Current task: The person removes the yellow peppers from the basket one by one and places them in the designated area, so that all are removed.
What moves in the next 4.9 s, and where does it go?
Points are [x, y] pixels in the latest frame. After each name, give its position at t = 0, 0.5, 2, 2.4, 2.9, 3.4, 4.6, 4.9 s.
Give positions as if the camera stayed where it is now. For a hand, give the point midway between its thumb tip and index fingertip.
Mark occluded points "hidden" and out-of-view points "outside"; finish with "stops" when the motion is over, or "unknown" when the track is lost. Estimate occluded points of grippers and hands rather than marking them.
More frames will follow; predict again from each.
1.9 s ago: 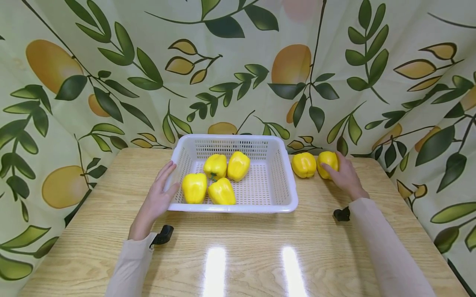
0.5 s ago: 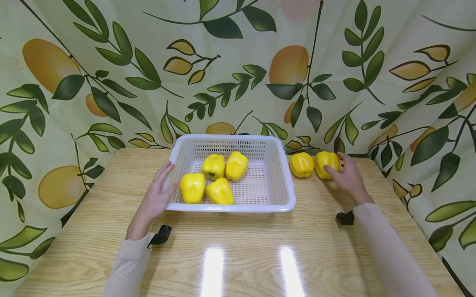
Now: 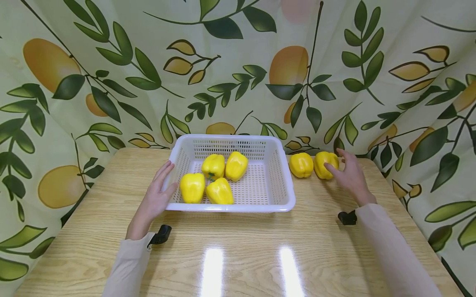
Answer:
right hand: [337, 156] [334, 155] [309, 160] [302, 162] [290, 165] [280, 168] [248, 177] [241, 179]

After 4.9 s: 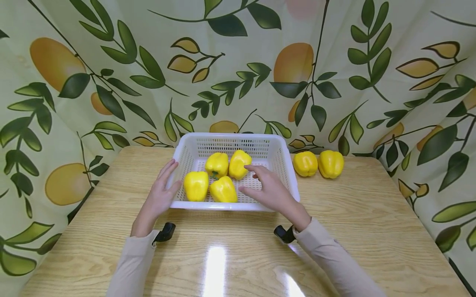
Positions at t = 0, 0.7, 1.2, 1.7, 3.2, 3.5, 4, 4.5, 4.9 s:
right hand: [244, 178] [234, 181] [229, 182] [225, 183] [225, 190] [227, 190] [227, 190] [225, 186] [224, 182]

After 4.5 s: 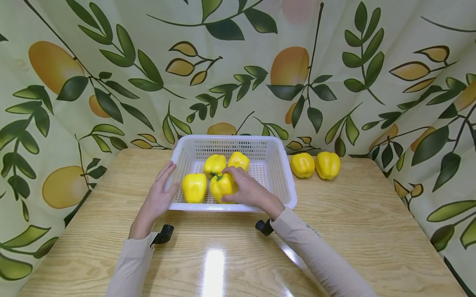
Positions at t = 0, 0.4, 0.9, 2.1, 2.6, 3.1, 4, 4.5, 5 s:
yellow bell pepper: [223, 187] [224, 186] [232, 182] [253, 173] [269, 167] [283, 162] [307, 158] [319, 156] [330, 156]
right hand: [223, 187] [222, 184] [230, 180] [253, 169] [269, 164] [285, 158] [310, 151] [322, 150] [333, 150]

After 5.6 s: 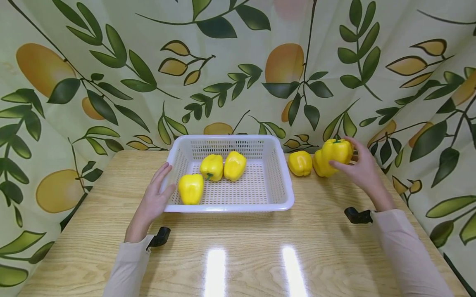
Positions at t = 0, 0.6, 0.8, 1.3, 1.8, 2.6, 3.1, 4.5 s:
yellow bell pepper: [337, 153] [348, 155] [350, 155] [356, 157] [357, 159] [352, 163] stops
right hand: [342, 148] [354, 148] [357, 147] [363, 151] [364, 155] [362, 158] stops

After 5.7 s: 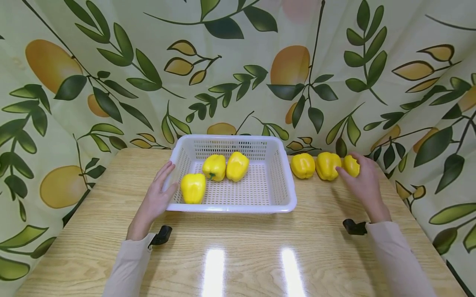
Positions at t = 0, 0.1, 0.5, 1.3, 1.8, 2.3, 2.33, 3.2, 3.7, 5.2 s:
right hand: [350, 160] [349, 159] [337, 159] [312, 162] [296, 166] [277, 171] [276, 172] [255, 184] [244, 186] [211, 190]

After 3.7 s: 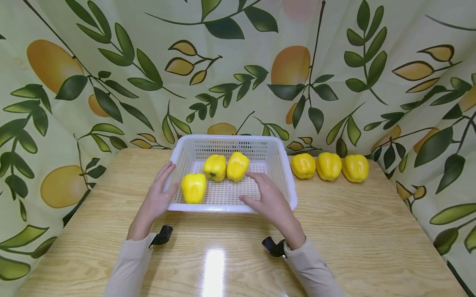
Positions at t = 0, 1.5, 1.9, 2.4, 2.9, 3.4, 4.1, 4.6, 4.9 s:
right hand: [245, 186] [211, 190] [205, 189] [197, 182] [196, 185] [197, 187] [197, 191] [193, 187] [191, 188]

